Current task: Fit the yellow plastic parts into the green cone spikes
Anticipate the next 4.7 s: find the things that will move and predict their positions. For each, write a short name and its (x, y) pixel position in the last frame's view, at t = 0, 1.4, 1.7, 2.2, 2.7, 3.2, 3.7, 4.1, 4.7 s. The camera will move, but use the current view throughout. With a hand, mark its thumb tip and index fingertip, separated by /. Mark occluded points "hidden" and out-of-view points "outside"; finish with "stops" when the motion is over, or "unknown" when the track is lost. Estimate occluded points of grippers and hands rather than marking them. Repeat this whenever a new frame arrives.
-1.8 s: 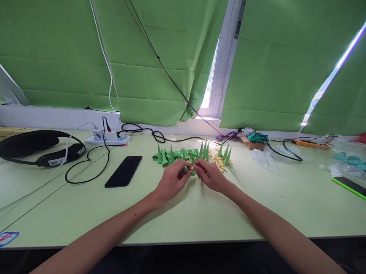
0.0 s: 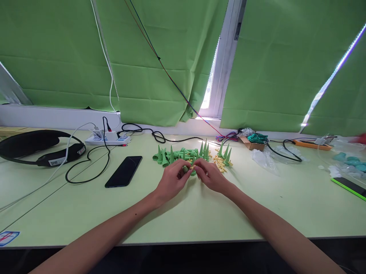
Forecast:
right hand: (195, 167)/(194, 171) (195, 168)/(193, 168) (195, 167)/(195, 170) (195, 166)/(202, 174) (195, 168)/(193, 168) (195, 167)/(193, 168) (195, 166)/(197, 172) (195, 166)/(201, 174) (195, 168)/(192, 168)

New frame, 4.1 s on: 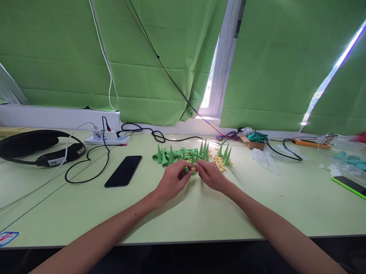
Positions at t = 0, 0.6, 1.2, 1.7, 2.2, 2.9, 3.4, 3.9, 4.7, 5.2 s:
right hand: (195, 165)/(201, 174) (195, 168)/(192, 167) (196, 167)/(194, 168) (195, 166)/(196, 171) (195, 166)/(198, 173) (195, 168)/(192, 168) (195, 167)/(192, 169) (195, 167)/(195, 171) (194, 166)/(197, 173) (194, 168)/(192, 170)

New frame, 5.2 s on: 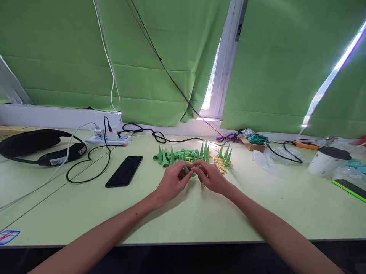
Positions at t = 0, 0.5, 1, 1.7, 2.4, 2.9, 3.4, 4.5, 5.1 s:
right hand: (195, 169)/(193, 171) (196, 169)/(193, 169) (196, 168)/(194, 171) (196, 168)/(198, 174) (196, 168)/(200, 174) (196, 168)/(199, 174) stops

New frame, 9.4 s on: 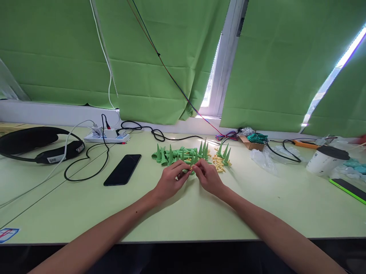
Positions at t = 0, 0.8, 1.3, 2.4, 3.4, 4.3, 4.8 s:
left hand: (190, 172)/(193, 172) (190, 171)/(192, 171) (190, 171)/(193, 171) (190, 172)/(192, 172) (190, 172)/(192, 172) (188, 161)/(186, 166) (194, 182)/(195, 178)

